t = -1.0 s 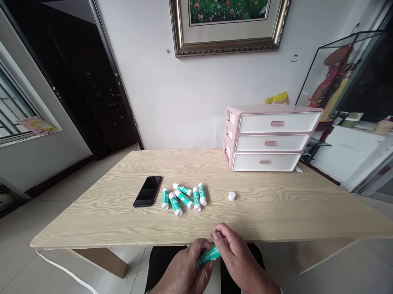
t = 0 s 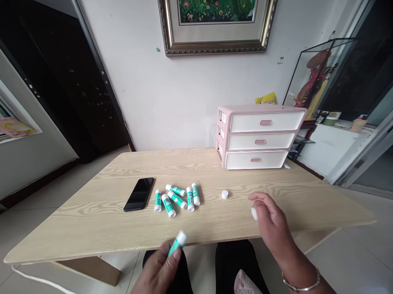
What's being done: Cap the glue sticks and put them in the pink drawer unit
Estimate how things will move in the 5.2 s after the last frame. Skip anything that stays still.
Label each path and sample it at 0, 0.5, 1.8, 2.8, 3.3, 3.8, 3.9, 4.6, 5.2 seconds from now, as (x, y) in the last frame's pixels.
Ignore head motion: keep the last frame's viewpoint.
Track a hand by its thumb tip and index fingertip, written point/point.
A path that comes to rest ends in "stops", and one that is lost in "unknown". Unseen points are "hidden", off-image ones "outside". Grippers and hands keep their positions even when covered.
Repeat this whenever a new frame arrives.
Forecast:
green and white glue stick: (176, 245) (146, 204) (144, 209) stops
green and white glue stick: (168, 206) (168, 206) (165, 202) (159, 214) (197, 254) (184, 261) (183, 262) (160, 206) (156, 207)
white glue stick cap: (225, 194) (225, 194) (227, 193) (233, 191) stops
white glue stick cap: (254, 213) (240, 206) hidden (238, 189) stops
white glue stick cap: hidden hidden hidden (164, 207) (188, 215) (232, 232) (239, 224) (245, 195) (244, 189)
left hand: (176, 245)/(181, 245) (148, 208)/(144, 203) (174, 210)/(172, 210) (155, 223)/(155, 217) (200, 263)/(202, 249) unknown
right hand: (255, 202)/(248, 200) (242, 200)/(242, 198) (229, 194)/(225, 191) (230, 212)/(226, 206) (203, 230)/(200, 237) (235, 217)/(230, 219) (240, 211)/(235, 213) (246, 192)/(250, 187) (245, 192)/(241, 183)

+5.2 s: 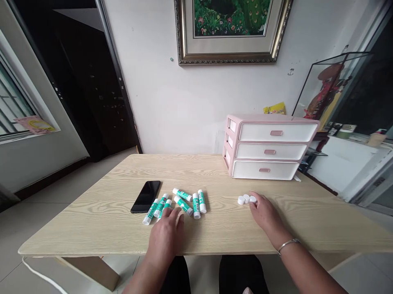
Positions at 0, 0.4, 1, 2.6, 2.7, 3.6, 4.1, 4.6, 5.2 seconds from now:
green and white glue stick: (183, 205) (180, 202) (182, 221) hidden (191, 265) (175, 208) (173, 205) hidden hidden
green and white glue stick: (182, 194) (182, 194) (182, 194) (182, 194) (182, 194) (182, 194) (182, 194) (186, 196) (186, 182)
white glue stick cap: hidden hidden (186, 211) (264, 244) (284, 227) (262, 194) (253, 195) stops
left hand: (181, 215)/(181, 209) (188, 207)/(186, 210) (178, 231)/(175, 234) unknown
right hand: (253, 202)/(249, 193) (259, 200)/(260, 191) (243, 216)/(238, 212) (264, 230)/(260, 233) (283, 218)/(277, 218) (259, 194)/(259, 190) (258, 191)/(256, 190) (265, 191)/(262, 189) (273, 189)/(270, 187)

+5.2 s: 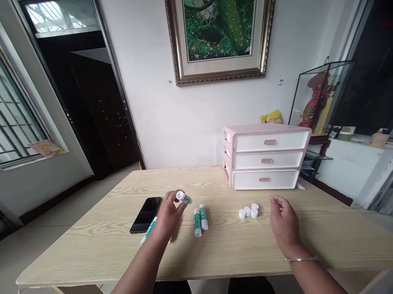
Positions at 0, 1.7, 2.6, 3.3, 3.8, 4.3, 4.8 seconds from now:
green and white glue stick: (184, 198) hidden (182, 224) (177, 227) stops
green and white glue stick: (197, 222) (197, 222) (197, 222) (197, 218) (195, 223) (213, 271) outside
white glue stick cap: hidden (271, 226) (261, 210) stops
white glue stick cap: hidden hidden hidden hidden (199, 216) (215, 227) (237, 242)
right hand: (273, 200)/(271, 198) (274, 218)/(269, 215) (261, 213)/(257, 204) (269, 215)/(265, 206) (263, 218)/(259, 214) (218, 247)/(223, 264) (221, 279)/(213, 280)

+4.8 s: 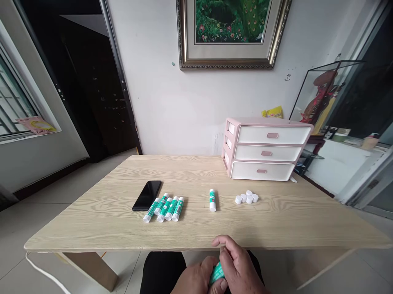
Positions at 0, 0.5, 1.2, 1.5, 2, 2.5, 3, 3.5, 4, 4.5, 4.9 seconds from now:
green and white glue stick: (217, 274) (194, 237) (187, 204) (187, 203) (185, 207) stops
green and white glue stick: (212, 200) (212, 200) (212, 200) (212, 200) (222, 192) (220, 189) (207, 226) (212, 252) (204, 222) (201, 206) (195, 202)
white glue stick cap: (235, 221) (261, 238) (259, 211) (256, 207) (254, 204) stops
white glue stick cap: hidden hidden hidden hidden hidden hidden hidden hidden (259, 222) (246, 205) (248, 204)
left hand: (229, 283)/(227, 279) (194, 245)/(194, 233) (185, 214)/(186, 207) (187, 213)/(189, 209) (216, 202)/(208, 200) (209, 198)/(214, 205) (217, 241)/(217, 232) (221, 268)/(219, 258) unknown
right hand: (217, 250)/(210, 251) (264, 225)/(257, 225) (254, 208)/(259, 202) (255, 207)/(252, 199) (259, 207)/(258, 199) (257, 208)/(254, 205) (221, 229)/(212, 233) (218, 239)/(211, 241) (258, 212)/(254, 211) (247, 207)/(242, 202) (247, 206)/(243, 199)

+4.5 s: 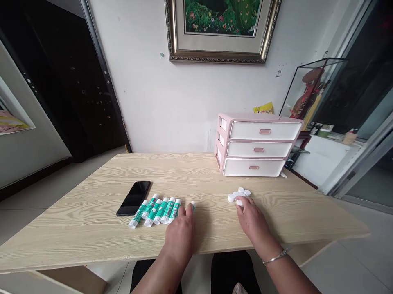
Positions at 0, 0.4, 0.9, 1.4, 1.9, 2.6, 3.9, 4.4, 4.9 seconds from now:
green and white glue stick: (192, 209) (186, 206) (181, 208) stops
left hand: (188, 218)/(190, 207) (186, 215)/(186, 210) (182, 220)/(183, 226) (184, 222)/(180, 233) (181, 208)/(175, 221) (161, 159)/(169, 189) (165, 172)/(170, 201) (167, 173)/(171, 203) (164, 175)/(170, 205)
right hand: (240, 205)/(235, 200) (240, 204)/(236, 197) (221, 212)/(218, 208) (218, 216)/(215, 216) (205, 209)/(205, 213) (216, 158)/(208, 182) (212, 167)/(210, 192) (211, 171)/(209, 197) (214, 172)/(210, 201)

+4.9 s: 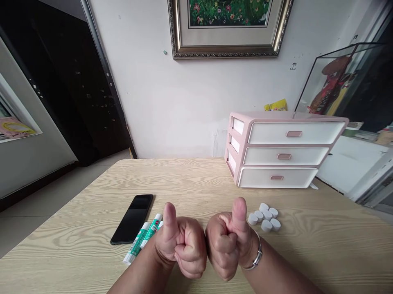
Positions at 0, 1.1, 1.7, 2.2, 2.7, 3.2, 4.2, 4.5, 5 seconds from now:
left hand: (167, 201)/(176, 245) (161, 204)/(172, 247) (161, 201)/(173, 243) (156, 194)/(170, 237) (123, 190)/(147, 249) (93, 201)/(130, 287) (189, 253)/(186, 254) (190, 242)/(185, 237) (196, 239)/(190, 230)
right hand: (235, 193)/(232, 236) (239, 193)/(234, 236) (240, 191)/(234, 232) (238, 185)/(235, 224) (269, 173)/(261, 227) (286, 171)/(275, 238) (245, 246)/(253, 258) (245, 251)/(248, 259) (263, 238)/(260, 228)

